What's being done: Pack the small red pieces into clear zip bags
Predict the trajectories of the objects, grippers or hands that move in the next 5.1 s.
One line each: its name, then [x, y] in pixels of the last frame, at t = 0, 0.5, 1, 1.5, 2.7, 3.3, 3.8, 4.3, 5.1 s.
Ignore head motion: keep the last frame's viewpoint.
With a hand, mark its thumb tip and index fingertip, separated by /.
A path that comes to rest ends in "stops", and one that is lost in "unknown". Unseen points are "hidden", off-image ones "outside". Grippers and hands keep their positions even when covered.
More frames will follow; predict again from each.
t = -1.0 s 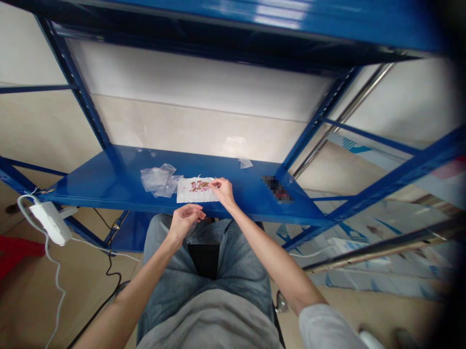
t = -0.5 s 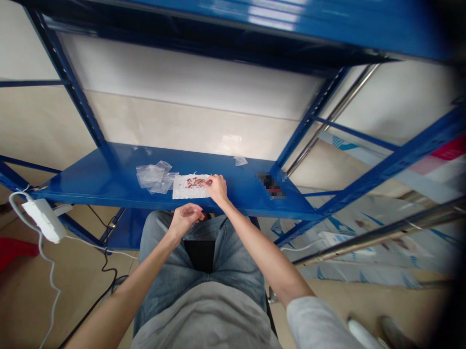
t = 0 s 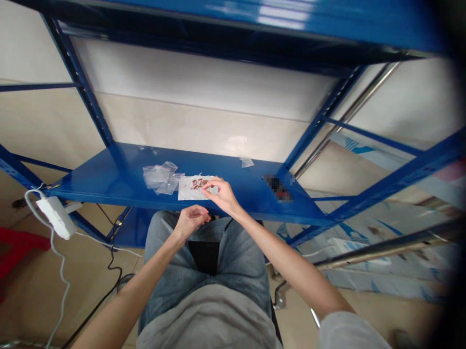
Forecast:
clear zip bag: [195, 216] [193, 217] [193, 214] [195, 217] [197, 223] [195, 219] [208, 232] [218, 234] [216, 232]
left hand: [209, 215]/[208, 214] [208, 213]/[208, 214] [207, 211]/[207, 211] [209, 215]/[208, 214] [210, 225]/[210, 223] [210, 217]/[207, 220] [221, 236]/[221, 235] [215, 223]/[218, 230] [211, 220]/[212, 229]
right hand: [202, 192]/[202, 193] [210, 179]/[209, 180] [210, 183]/[210, 184] [199, 202]/[198, 201] [205, 186]/[206, 184] [213, 175]/[212, 176] [214, 226]/[211, 230] [226, 221]/[224, 225] [225, 221]/[222, 228]

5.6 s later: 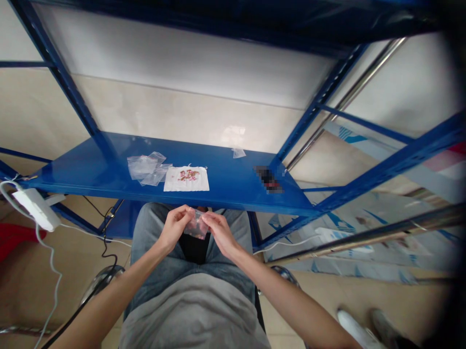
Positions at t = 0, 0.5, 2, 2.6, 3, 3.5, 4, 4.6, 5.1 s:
clear zip bag: [197, 224] [196, 232] [202, 232] [238, 181] [237, 185] stops
clear zip bag: hidden hidden hidden hidden hidden [152, 171] [185, 205] [190, 218] [196, 223]
left hand: [195, 211]/[194, 219] [200, 215]/[199, 223] [202, 219]/[199, 227] [202, 219]/[192, 232] [207, 247]/[204, 248] [194, 235]/[196, 236] [192, 210]/[196, 207] [193, 206]/[200, 203] [201, 215]/[205, 221]
right hand: [203, 216]/[202, 225] [202, 218]/[203, 227] [205, 218]/[202, 224] [238, 172]/[238, 176] [201, 178]/[194, 167] [160, 171]/[155, 172] [200, 213]/[191, 213] [209, 218]/[193, 209] [204, 215]/[197, 211]

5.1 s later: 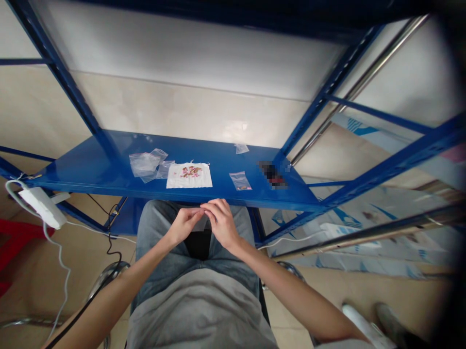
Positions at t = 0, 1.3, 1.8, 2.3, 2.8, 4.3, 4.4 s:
clear zip bag: [200, 219] hidden hidden hidden [178, 201] [185, 208] [184, 209]
left hand: [204, 211]/[209, 218] [205, 220]/[208, 220] [198, 228]/[205, 226] [201, 238]/[208, 232] [189, 197]/[191, 196] [201, 207]/[197, 208] [200, 207]/[196, 208]
right hand: [208, 211]/[201, 208] [204, 220]/[194, 219] [201, 236]/[193, 234] [201, 243]/[199, 245] [206, 165]/[204, 166] [202, 165]/[202, 167] [203, 162]/[204, 165]

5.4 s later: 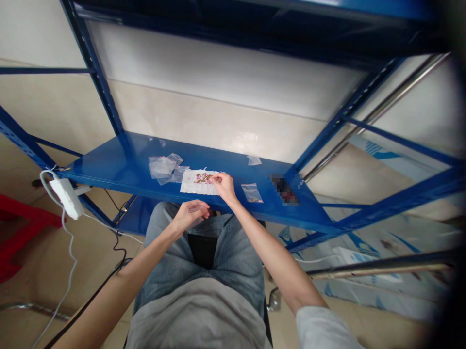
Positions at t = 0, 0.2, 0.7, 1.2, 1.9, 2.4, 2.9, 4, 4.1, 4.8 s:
clear zip bag: [194, 211] [193, 209] [200, 208] [198, 206] [195, 211] [196, 210] [196, 210] [202, 216] [203, 218] [214, 221]
left hand: [209, 208]/[210, 208] [206, 205]/[206, 206] [213, 201]/[212, 201] [212, 203]/[211, 203] [204, 197]/[207, 196] [208, 202]/[209, 202] [206, 198]/[210, 198] [216, 212]/[217, 213] [217, 213]/[217, 215] [213, 210]/[216, 217]
right hand: [212, 178]/[212, 179] [210, 180]/[210, 182] [214, 178]/[214, 180] [202, 192]/[201, 193] [207, 182]/[209, 183] [201, 193]/[199, 194] [217, 172]/[214, 172] [210, 202]/[207, 201] [213, 206]/[208, 202] [226, 212]/[224, 215]

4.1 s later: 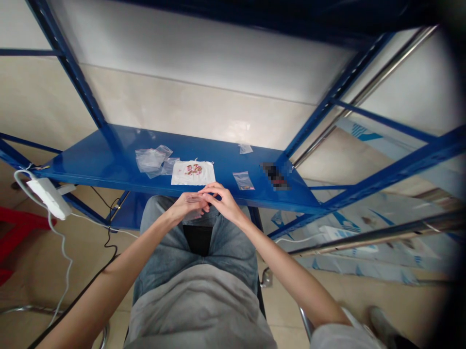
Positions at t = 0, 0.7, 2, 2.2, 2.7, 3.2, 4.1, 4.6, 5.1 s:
clear zip bag: [194, 208] [206, 210] [195, 206] [193, 204] [199, 207] [209, 217] [210, 219] stops
left hand: [208, 202]/[209, 204] [205, 200]/[208, 207] [191, 194]/[191, 201] [188, 192]/[188, 200] [195, 195]/[197, 199] [209, 205]/[209, 211] [210, 203]/[211, 213] [210, 206]/[210, 215] [212, 206]/[212, 217]
right hand: [204, 196]/[199, 193] [217, 201]/[215, 204] [203, 219]/[203, 222] [203, 217]/[205, 222] [206, 213]/[207, 219] [216, 203]/[216, 214] [212, 203]/[214, 212] [216, 203]/[217, 212] [216, 203]/[218, 209]

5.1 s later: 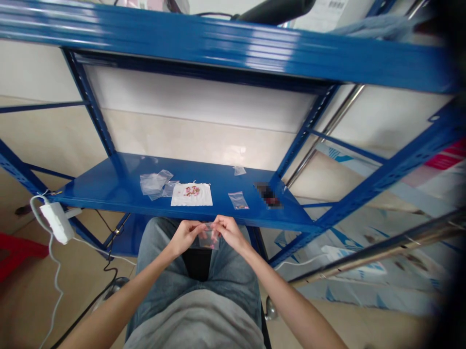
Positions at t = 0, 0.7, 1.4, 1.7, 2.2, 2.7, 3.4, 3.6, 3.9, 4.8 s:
clear zip bag: [208, 236] [240, 199] stops
clear zip bag: hidden [169, 188] [169, 188] [168, 185] [178, 183] [203, 242] [201, 237] hidden hidden hidden
left hand: [207, 225]/[208, 236] [203, 241]/[206, 246] [206, 267]/[204, 266] [204, 258]/[203, 258] [196, 227]/[202, 230] [207, 237]/[212, 233] [201, 234]/[202, 236] [199, 237]/[204, 233] [194, 237]/[203, 230] [199, 251]/[202, 248]
right hand: [211, 222]/[213, 228] [244, 190]/[244, 194] [174, 179]/[172, 172] [174, 179]/[172, 177] [189, 176]/[185, 171] [207, 228]/[199, 231] [207, 234]/[196, 233] [203, 240]/[191, 238] [200, 247]/[188, 241] [198, 262]/[198, 260]

